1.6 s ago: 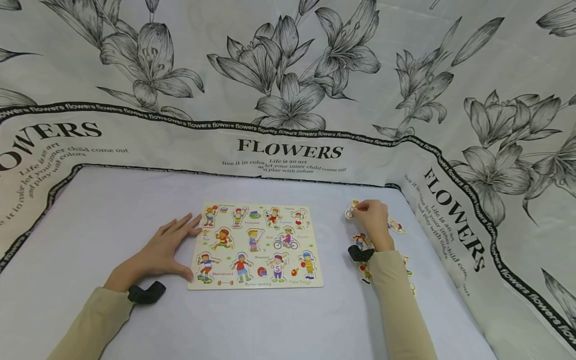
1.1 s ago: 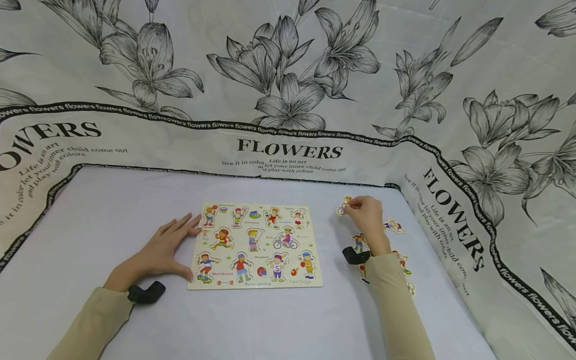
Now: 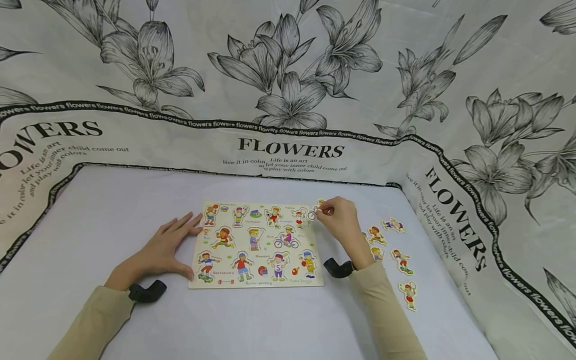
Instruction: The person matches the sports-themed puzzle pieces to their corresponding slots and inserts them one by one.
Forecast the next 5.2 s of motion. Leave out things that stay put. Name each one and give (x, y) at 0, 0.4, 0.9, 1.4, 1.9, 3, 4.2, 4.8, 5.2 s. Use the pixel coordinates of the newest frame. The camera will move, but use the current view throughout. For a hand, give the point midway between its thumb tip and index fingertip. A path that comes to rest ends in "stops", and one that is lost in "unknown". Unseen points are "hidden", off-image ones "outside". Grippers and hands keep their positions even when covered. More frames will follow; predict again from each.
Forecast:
cyclist puzzle piece: (319, 211) (304, 215) (290, 228) (287, 238) stops
right hand: (328, 211) (314, 215) (301, 227) (296, 237) (295, 238) (294, 239) (321, 228) (356, 228) (371, 235)

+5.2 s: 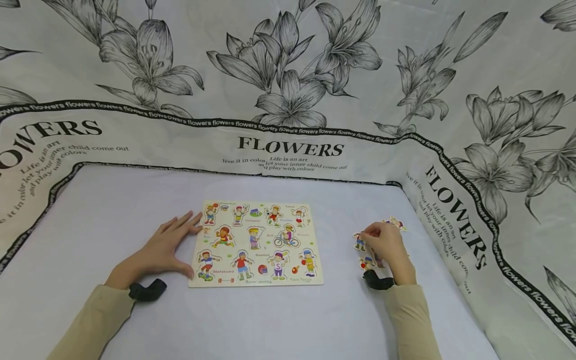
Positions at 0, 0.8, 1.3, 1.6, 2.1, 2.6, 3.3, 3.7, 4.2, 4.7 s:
roller skater puzzle piece: (361, 241) (360, 240) (356, 240) (352, 236) (342, 232) (325, 231) (304, 232) (290, 234) (273, 242) (257, 254)
right hand: (370, 234) (368, 238) (365, 236) (359, 233) (348, 228) (332, 227) (310, 230) (298, 233) (281, 240) (266, 253)

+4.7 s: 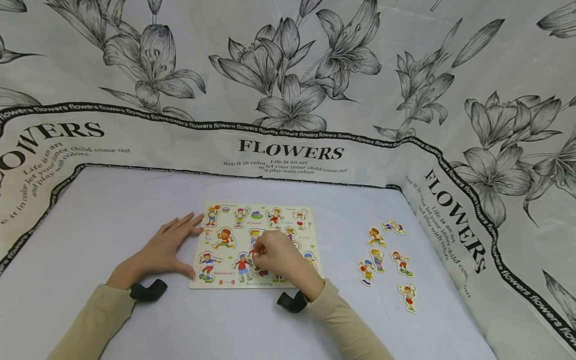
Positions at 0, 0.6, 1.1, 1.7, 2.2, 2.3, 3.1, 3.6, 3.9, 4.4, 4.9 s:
roller skater puzzle piece: (256, 256) (243, 267) stops
right hand: (266, 255) (253, 265) (253, 266) (251, 266) (273, 256) (279, 254) (337, 248) (368, 256) (375, 268) stops

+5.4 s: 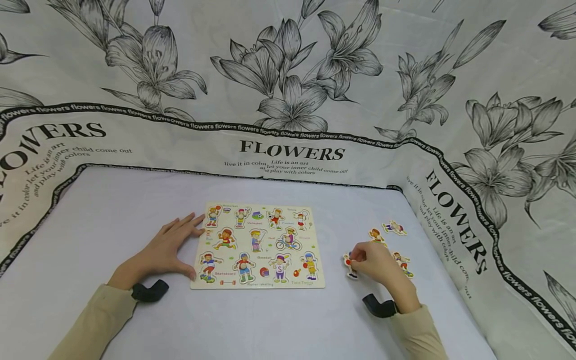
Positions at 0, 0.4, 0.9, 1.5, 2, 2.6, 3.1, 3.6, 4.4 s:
table tennis player puzzle piece: (352, 264) (340, 260) (327, 258) (312, 263) stops
right hand: (361, 261) (348, 258) (335, 256) (321, 259) (319, 262) (320, 263) (318, 260) (336, 258) (372, 252)

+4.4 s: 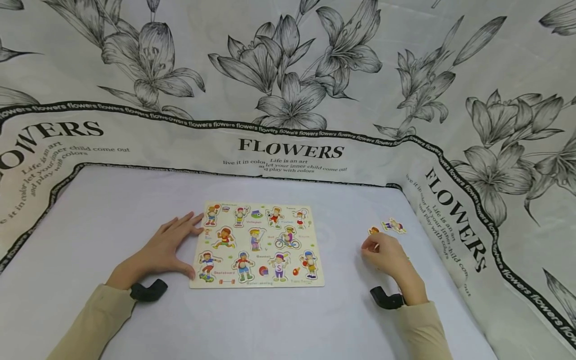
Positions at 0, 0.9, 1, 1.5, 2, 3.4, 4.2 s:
golfer puzzle piece: (377, 258) (377, 258) (377, 257) (377, 257) (367, 254) (333, 239) (314, 233)
right hand: (371, 250) (385, 256) (385, 256) (384, 257) (375, 253) (341, 236) (322, 232)

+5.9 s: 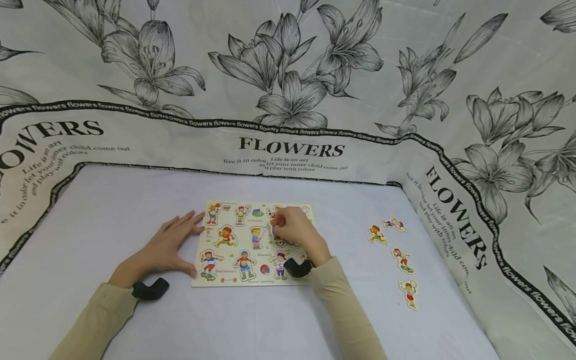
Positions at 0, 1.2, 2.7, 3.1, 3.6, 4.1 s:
golfer puzzle piece: (275, 229) (256, 237) stops
right hand: (285, 228) (266, 237) (281, 215) (311, 204) (353, 203) (383, 216)

